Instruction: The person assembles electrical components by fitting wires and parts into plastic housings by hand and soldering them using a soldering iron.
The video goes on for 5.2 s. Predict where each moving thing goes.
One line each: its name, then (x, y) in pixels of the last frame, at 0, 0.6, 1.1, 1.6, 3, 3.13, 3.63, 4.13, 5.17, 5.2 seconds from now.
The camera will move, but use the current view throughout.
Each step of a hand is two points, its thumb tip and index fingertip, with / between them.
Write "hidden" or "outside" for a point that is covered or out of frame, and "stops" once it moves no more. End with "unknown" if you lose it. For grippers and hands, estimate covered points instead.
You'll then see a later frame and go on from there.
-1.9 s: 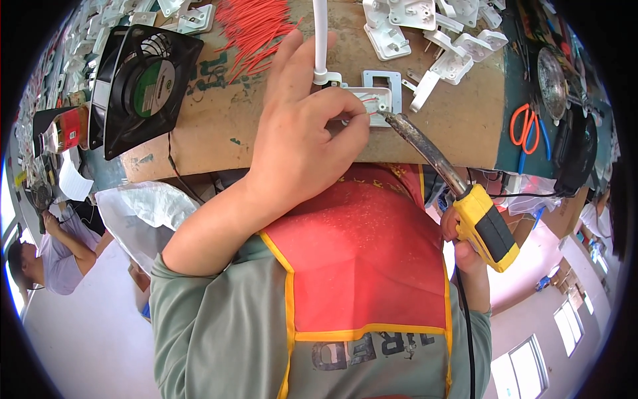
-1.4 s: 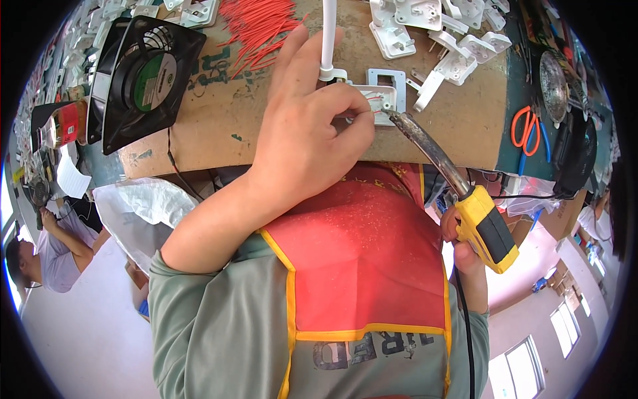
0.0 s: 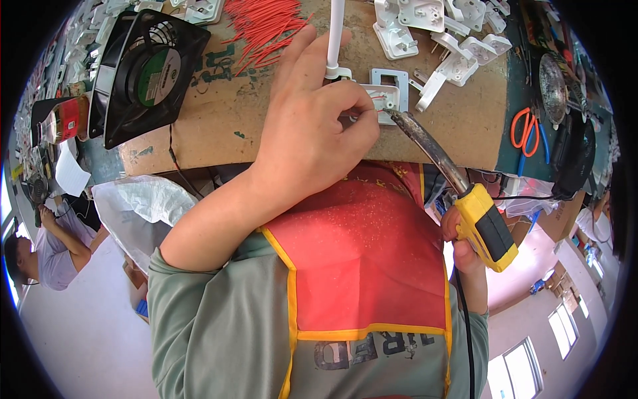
yellow soldering gun: (477, 211) (478, 211) (497, 218) (531, 212) (475, 213) (480, 216) (578, 222) (556, 159) (543, 143) (543, 142)
right hand: (455, 246)/(451, 228) (455, 248)/(450, 230) (473, 260)/(467, 220) (504, 254)/(499, 199) (446, 244)/(450, 230) (457, 251)/(454, 231) (553, 217)/(565, 186) (537, 179)/(533, 143) (529, 172)/(515, 128) (530, 172)/(515, 128)

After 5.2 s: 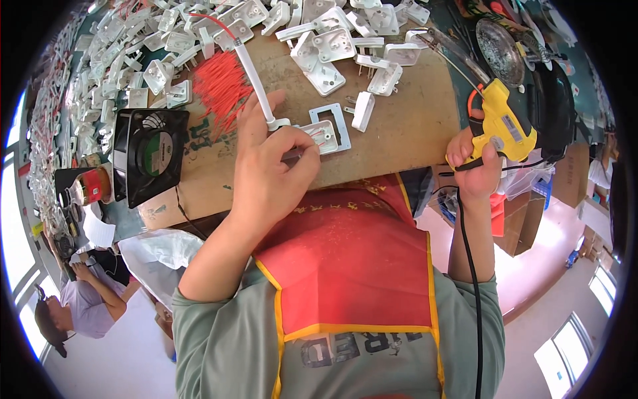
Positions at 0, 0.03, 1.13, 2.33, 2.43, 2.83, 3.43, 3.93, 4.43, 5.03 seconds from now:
yellow soldering gun: (500, 112) (500, 111) (499, 101) (498, 101) (500, 105) (498, 101) (503, 103) (501, 91) stops
white wired housing with white stem: (300, 135) (299, 135) (156, 276) hidden hidden hidden hidden hidden hidden hidden
white plastic plug housing: hidden hidden hidden (148, 45) (138, 41) (310, 130) (319, 134) (314, 141) stops
left hand: (307, 152)/(304, 148) (306, 151)/(303, 146) (169, 270)/(151, 271) (149, 54)/(138, 56) (151, 41)/(138, 40) (313, 152)/(310, 135) (316, 162)/(313, 140) outside outside unknown
right hand: (493, 147)/(470, 110) (493, 146)/(471, 109) (496, 134)/(471, 101) (499, 131)/(471, 102) (501, 133)/(472, 103) (501, 134)/(469, 104) (507, 129)/(476, 105) (505, 113)/(478, 92) (503, 116)/(474, 94) (502, 117)/(471, 94)

